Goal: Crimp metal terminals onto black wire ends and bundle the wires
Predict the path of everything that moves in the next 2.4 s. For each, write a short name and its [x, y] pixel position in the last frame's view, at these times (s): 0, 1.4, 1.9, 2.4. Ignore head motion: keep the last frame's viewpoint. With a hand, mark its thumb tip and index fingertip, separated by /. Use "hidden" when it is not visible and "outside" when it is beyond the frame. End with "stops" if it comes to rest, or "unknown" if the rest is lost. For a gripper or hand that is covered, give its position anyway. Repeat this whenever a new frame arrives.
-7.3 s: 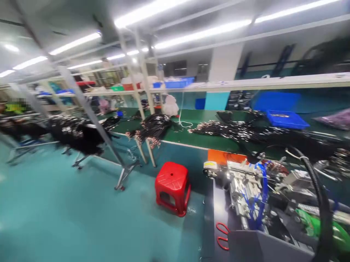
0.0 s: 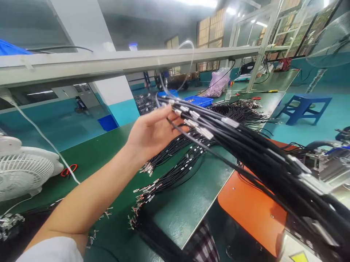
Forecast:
bundle of black wires with white labels: [241, 142] hidden [246, 138] [225, 160]
large pile of black wires: [211, 116] [202, 121] [194, 129] [194, 129]
left hand: [174, 108]/[179, 108] [179, 138]/[178, 140] [151, 188]/[127, 199] [145, 172]/[143, 167]

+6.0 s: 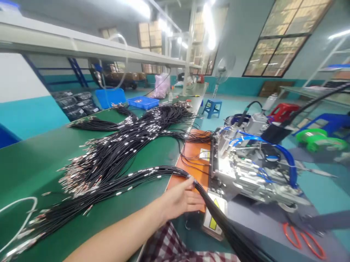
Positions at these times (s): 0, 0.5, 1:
bundle of black wires with white labels: [183, 174] [198, 173] [198, 162]
left hand: [194, 177]/[199, 190] [214, 193]/[215, 183] [210, 172]/[212, 168]

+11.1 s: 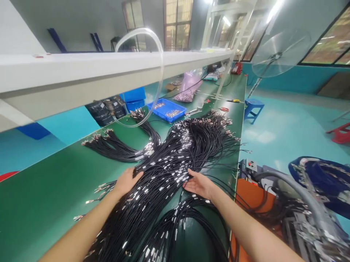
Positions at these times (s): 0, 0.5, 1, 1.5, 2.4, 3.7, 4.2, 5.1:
bundle of black wires with white labels: [189, 207] [189, 207] [189, 207] [189, 207] [214, 210] [213, 220] stops
large pile of black wires: [167, 166] [163, 164] [174, 156] [178, 160] [193, 151] stops
small loose bunch of black wires: [254, 213] [254, 213] [254, 213] [254, 213] [254, 213] [262, 206] [265, 201] [266, 223]
left hand: [143, 170]/[138, 167] [149, 164]/[145, 174] [155, 165]/[152, 176] unknown
right hand: [187, 170]/[186, 180] [174, 169]/[174, 176] [178, 168]/[169, 172] [177, 178]/[176, 180] [225, 208]/[219, 205] [266, 211]/[270, 204] [261, 200]/[261, 191] [199, 209]/[190, 207]

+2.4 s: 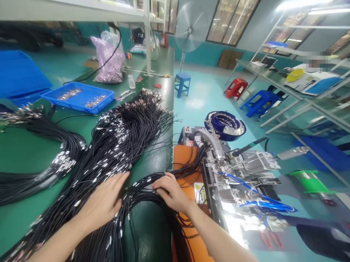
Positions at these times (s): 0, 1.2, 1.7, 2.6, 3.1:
bundle of black wires with white labels: [150, 195] [158, 199] stops
small loose bunch of black wires: [179, 172] [179, 170] [178, 166] [174, 187] [172, 190]
left hand: [118, 197]/[128, 177] [166, 167]/[161, 166] [166, 168]/[162, 165] [115, 204]/[115, 202] [90, 204]/[95, 205]
right hand: [157, 189]/[151, 189] [191, 167]/[194, 160] [186, 162]/[186, 154] [134, 206]/[126, 209] [128, 215]/[125, 210]

